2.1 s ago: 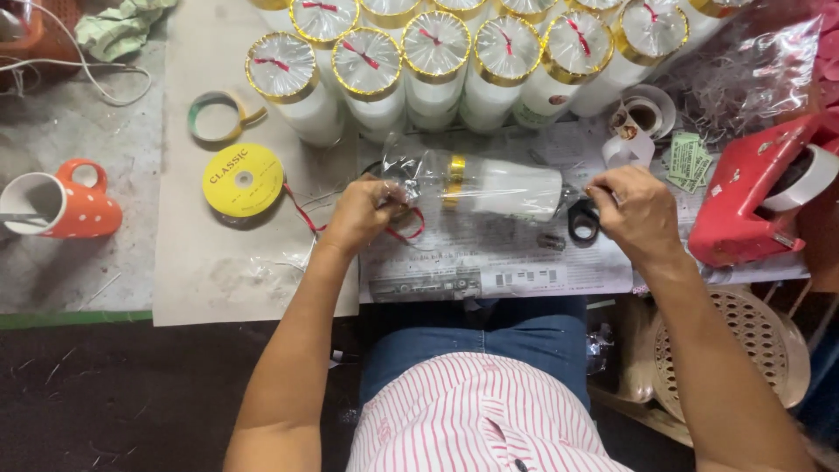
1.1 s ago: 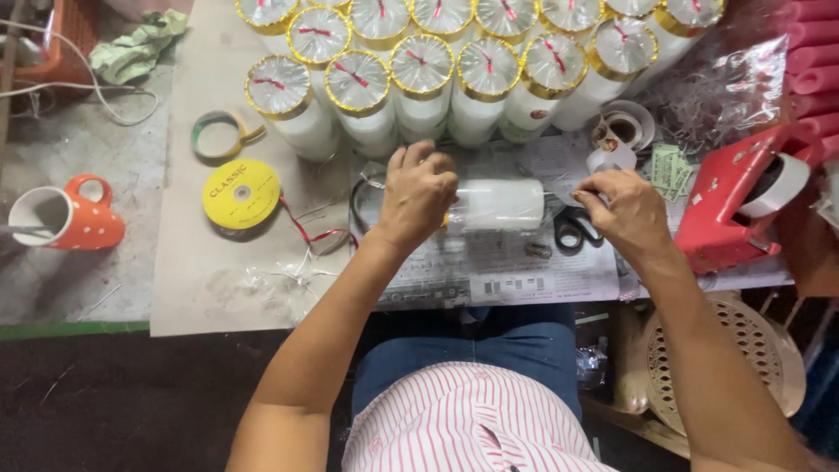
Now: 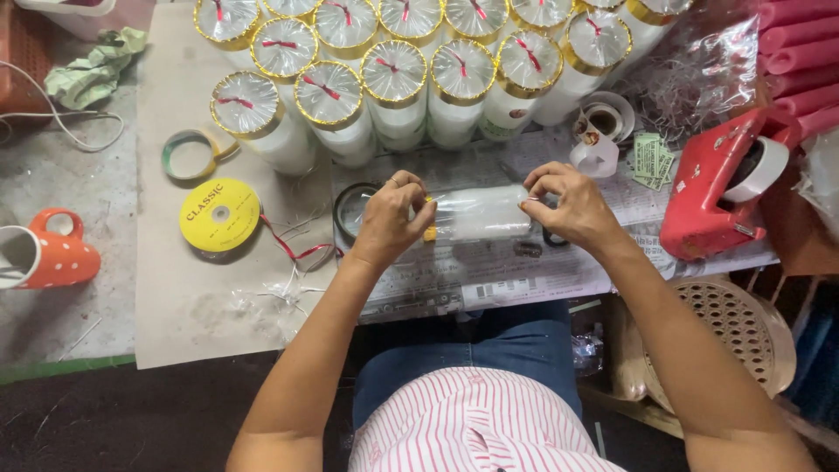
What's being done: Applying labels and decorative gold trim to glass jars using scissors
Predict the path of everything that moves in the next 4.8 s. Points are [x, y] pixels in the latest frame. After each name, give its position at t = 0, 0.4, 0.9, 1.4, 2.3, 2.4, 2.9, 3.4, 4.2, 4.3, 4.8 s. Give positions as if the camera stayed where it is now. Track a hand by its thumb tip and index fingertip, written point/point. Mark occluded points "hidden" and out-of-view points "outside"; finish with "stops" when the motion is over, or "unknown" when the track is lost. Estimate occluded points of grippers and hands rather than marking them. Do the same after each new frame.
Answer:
white candle jar with gold trim in clear plastic sleeve: [477, 214] [475, 212] [483, 211] [483, 206] [476, 203] [476, 202] [479, 203] [483, 204] [479, 196] [479, 199] [461, 202]
left hand: [434, 203]/[419, 213] [430, 208]/[451, 205] [441, 241]/[453, 201] [436, 234]/[453, 190] [432, 239]/[447, 189] [432, 239]/[447, 190] [430, 237]/[445, 193] [428, 230]/[446, 189] [439, 234]/[442, 180] [440, 238]/[439, 180] [445, 234]/[425, 170]
right hand: [525, 205]/[534, 205] [544, 194]/[545, 202] [800, 220]/[793, 225] [771, 218]/[773, 218] [521, 192]/[523, 178] [511, 190]/[514, 176] [537, 156]/[542, 147] [754, 222]/[751, 226] [603, 230]/[602, 226] [555, 225]/[555, 217] [446, 196]/[453, 179]

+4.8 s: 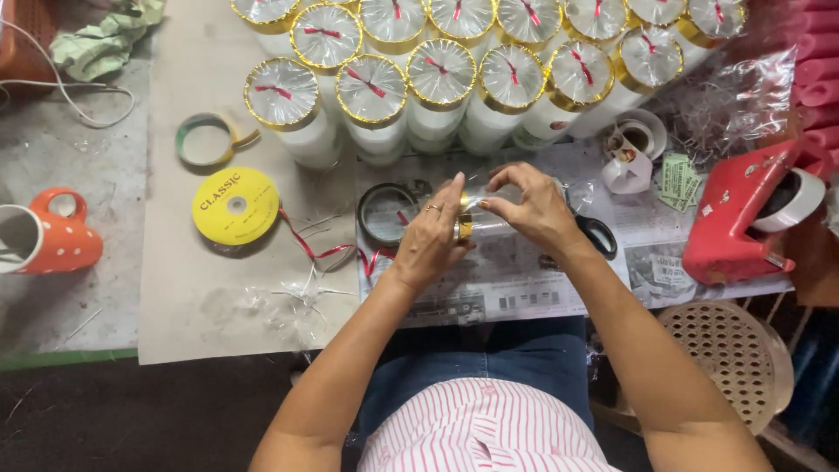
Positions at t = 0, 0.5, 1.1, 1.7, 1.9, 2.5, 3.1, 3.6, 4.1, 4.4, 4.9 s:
white candle jar with gold trim in clear plastic sleeve: [496, 212] [501, 214] [546, 196] [524, 206] [529, 204] [526, 199] [538, 196] [542, 197] [535, 200] [534, 194] [528, 194]
left hand: [472, 243]/[464, 177] [489, 248]/[474, 198] [536, 222]/[519, 169] [516, 238]/[491, 161] [531, 178]/[531, 147] [530, 211]/[550, 178] [548, 201]/[550, 182] [553, 196]/[544, 180] [545, 196]/[536, 184] [539, 194]/[535, 183] [522, 199]/[527, 190]
right hand: [482, 205]/[491, 189] [521, 203]/[524, 197] [522, 228]/[542, 205] [508, 243]/[561, 182] [533, 229]/[550, 196] [535, 198]/[532, 196] [813, 250]/[807, 251] [804, 262]/[802, 267] [649, 252]/[638, 241] [553, 212]/[556, 200] [531, 185]/[551, 154]

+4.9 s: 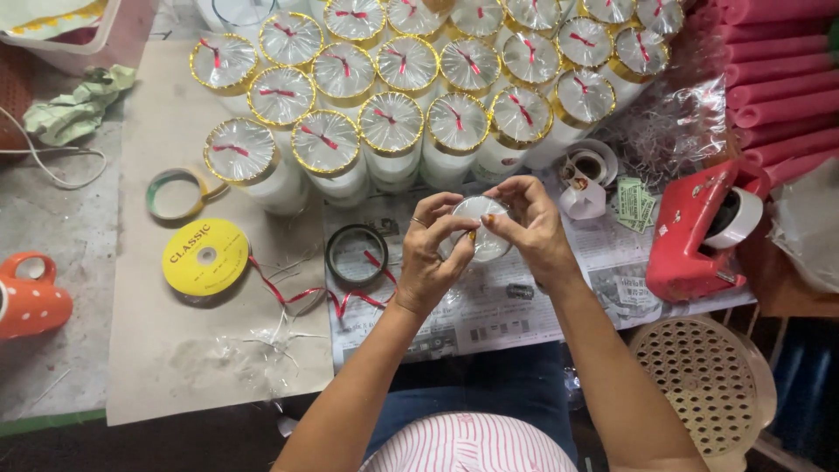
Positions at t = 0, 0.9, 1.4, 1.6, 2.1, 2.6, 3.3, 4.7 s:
white candle jar with gold trim in clear plastic sleeve: [478, 229] [484, 235] [487, 238] [487, 237] [479, 240] [482, 232] [487, 270] [470, 247]
left hand: [472, 235]/[476, 227] [477, 234]/[481, 225] [479, 234]/[482, 225] [478, 238]/[482, 230] [418, 238]/[425, 224] [450, 261]/[445, 250] [510, 263]/[488, 231] [457, 233]/[431, 174]
right hand: [481, 221]/[498, 190] [729, 265]/[729, 265] [715, 301]/[715, 307] [645, 295]/[645, 298] [503, 237]/[497, 233] [469, 237]/[469, 167] [516, 266]/[520, 228] [525, 236]/[531, 162]

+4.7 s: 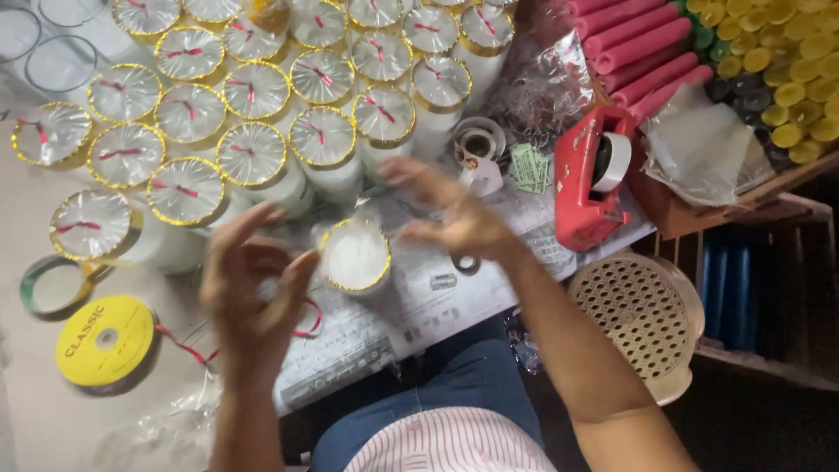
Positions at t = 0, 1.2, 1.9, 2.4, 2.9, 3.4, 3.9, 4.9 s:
white candle jar with gold trim in clear plastic sleeve: [357, 260] [357, 260] [357, 260] [357, 260] [357, 260] [347, 286] [363, 283] [356, 278]
short white string: hidden hidden [441, 278] [442, 340] [443, 388] hidden hidden [370, 227]
left hand: [309, 255]/[263, 203] [276, 336]/[269, 315] [417, 293]/[410, 296] [403, 317]/[412, 320] [368, 325]/[364, 320] [365, 259]/[353, 243] [379, 230]/[380, 227] [367, 251]/[368, 256]
right hand: [394, 235]/[381, 162] outside [481, 276]/[470, 275] [481, 297]/[451, 322] [445, 298]/[437, 329] [351, 290]/[354, 223] [348, 265]/[373, 263] [372, 241]/[375, 240]

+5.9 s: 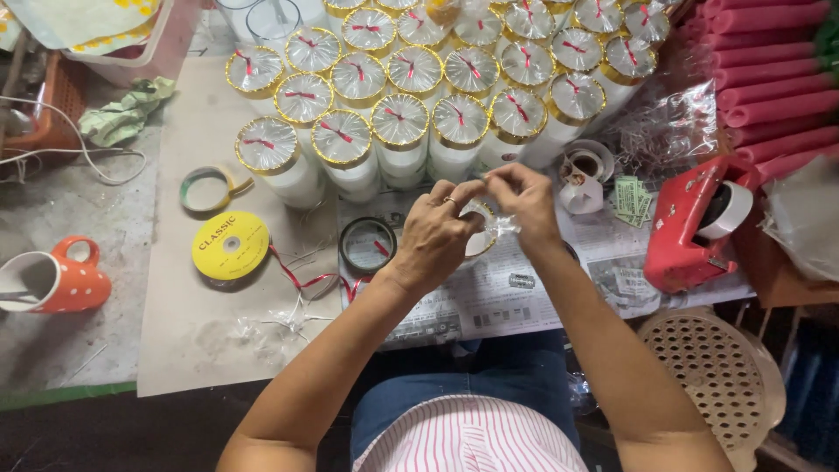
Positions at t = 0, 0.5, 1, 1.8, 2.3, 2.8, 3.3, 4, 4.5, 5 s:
white candle jar with gold trim in clear plastic sleeve: [475, 233] [473, 238] [503, 240] [533, 331] [463, 253] [464, 243] [465, 245] [524, 263] [817, 396] [473, 247]
short white string: [480, 181] [446, 183] hidden hidden [472, 230] [472, 223] hidden hidden hidden hidden
left hand: [480, 216]/[473, 230] [477, 214]/[474, 224] [508, 211]/[501, 220] [533, 329]/[546, 331] [467, 240]/[471, 248] [462, 224]/[470, 227] [466, 227]/[478, 227] [545, 229]/[548, 241] [705, 338]/[755, 379] [471, 233]/[482, 238]
right hand: [488, 184]/[483, 179] [499, 210]/[491, 206] [489, 281]/[485, 275] [519, 286]/[507, 261] [485, 228]/[472, 230] [504, 205]/[501, 216] [499, 207]/[495, 212] [515, 293]/[514, 293] [607, 253]/[603, 266] [523, 245]/[514, 261]

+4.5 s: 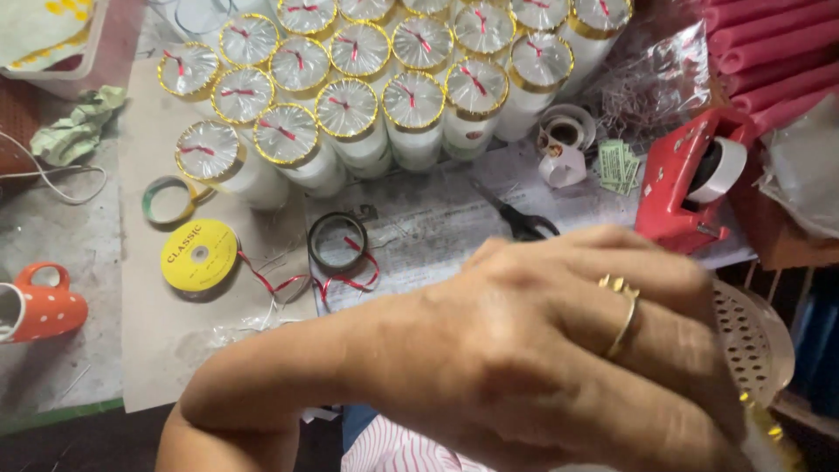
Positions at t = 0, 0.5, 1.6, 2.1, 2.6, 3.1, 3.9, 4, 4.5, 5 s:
white candle jar with gold trim in clear plastic sleeve: [763, 439] [423, 245] [415, 247] [426, 242] [397, 264] [410, 238] stops
short white string: hidden hidden [419, 253] [420, 265] [408, 238] [396, 212] [388, 207] [389, 207] [395, 212] [391, 216]
left hand: [572, 419]/[678, 429] [420, 228]/[432, 233] [437, 204]/[421, 209] [432, 197]/[421, 201] [390, 240]/[411, 226] [396, 223]/[401, 215] [382, 220]/[388, 218] [386, 221]/[389, 219] [389, 219]/[395, 217] [388, 231]/[396, 234]
right hand: [553, 248]/[554, 259] [482, 234]/[476, 251] [425, 258]/[419, 270] [414, 293]/[411, 300] [356, 225]/[360, 231] [375, 194]/[382, 201] [385, 185]/[387, 200] [385, 187]/[389, 200] [390, 186]/[386, 189] [396, 190]/[406, 195]

